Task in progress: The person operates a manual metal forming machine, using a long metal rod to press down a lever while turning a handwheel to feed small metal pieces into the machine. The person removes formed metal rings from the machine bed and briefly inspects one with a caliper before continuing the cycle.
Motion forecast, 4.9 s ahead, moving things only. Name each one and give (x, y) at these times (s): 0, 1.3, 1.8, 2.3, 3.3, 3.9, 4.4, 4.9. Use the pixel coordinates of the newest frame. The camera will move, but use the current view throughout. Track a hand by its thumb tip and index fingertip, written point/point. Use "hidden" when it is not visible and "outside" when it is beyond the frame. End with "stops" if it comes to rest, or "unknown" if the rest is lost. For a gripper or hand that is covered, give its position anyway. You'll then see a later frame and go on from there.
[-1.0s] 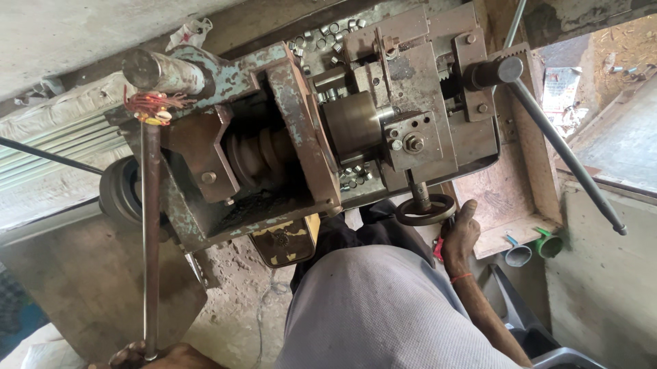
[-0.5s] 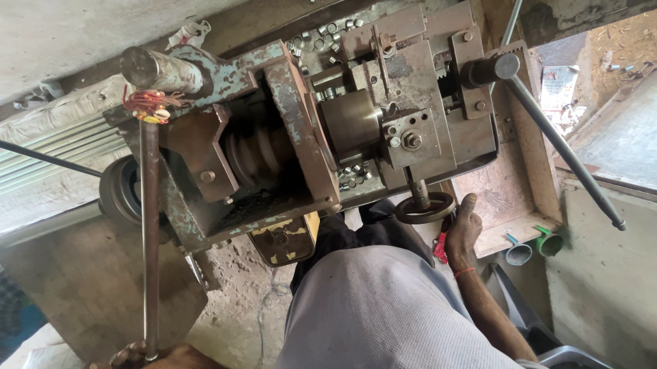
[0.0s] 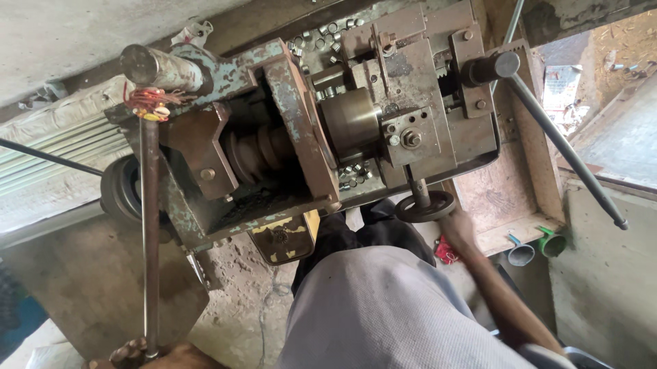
right hand: (438, 214)/(437, 206) (419, 214)/(411, 226) (469, 196)/(446, 224) (406, 218)/(408, 229) (414, 225)/(413, 213) (459, 204)/(437, 213) (470, 196)/(449, 225) (436, 209)/(432, 210)

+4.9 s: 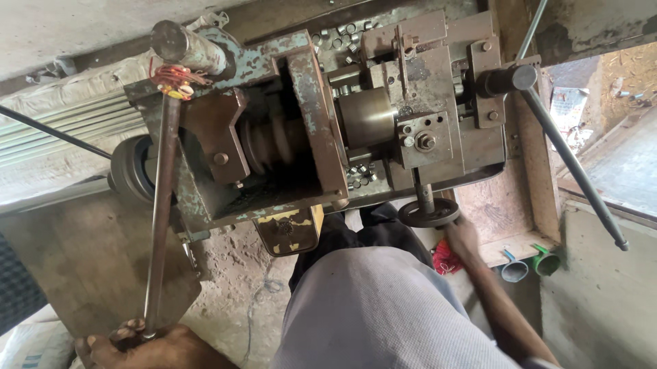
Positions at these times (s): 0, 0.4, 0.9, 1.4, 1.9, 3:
left hand: (95, 342)/(82, 335) (138, 351)/(111, 352) (99, 339)/(104, 335) (98, 340)/(91, 333) (101, 338)/(84, 329) (97, 341)/(92, 338)
right hand: (441, 213)/(436, 214) (423, 216)/(423, 207) (433, 220)/(431, 215) (471, 205)/(444, 213) (479, 203)/(453, 231) (406, 223)/(407, 220)

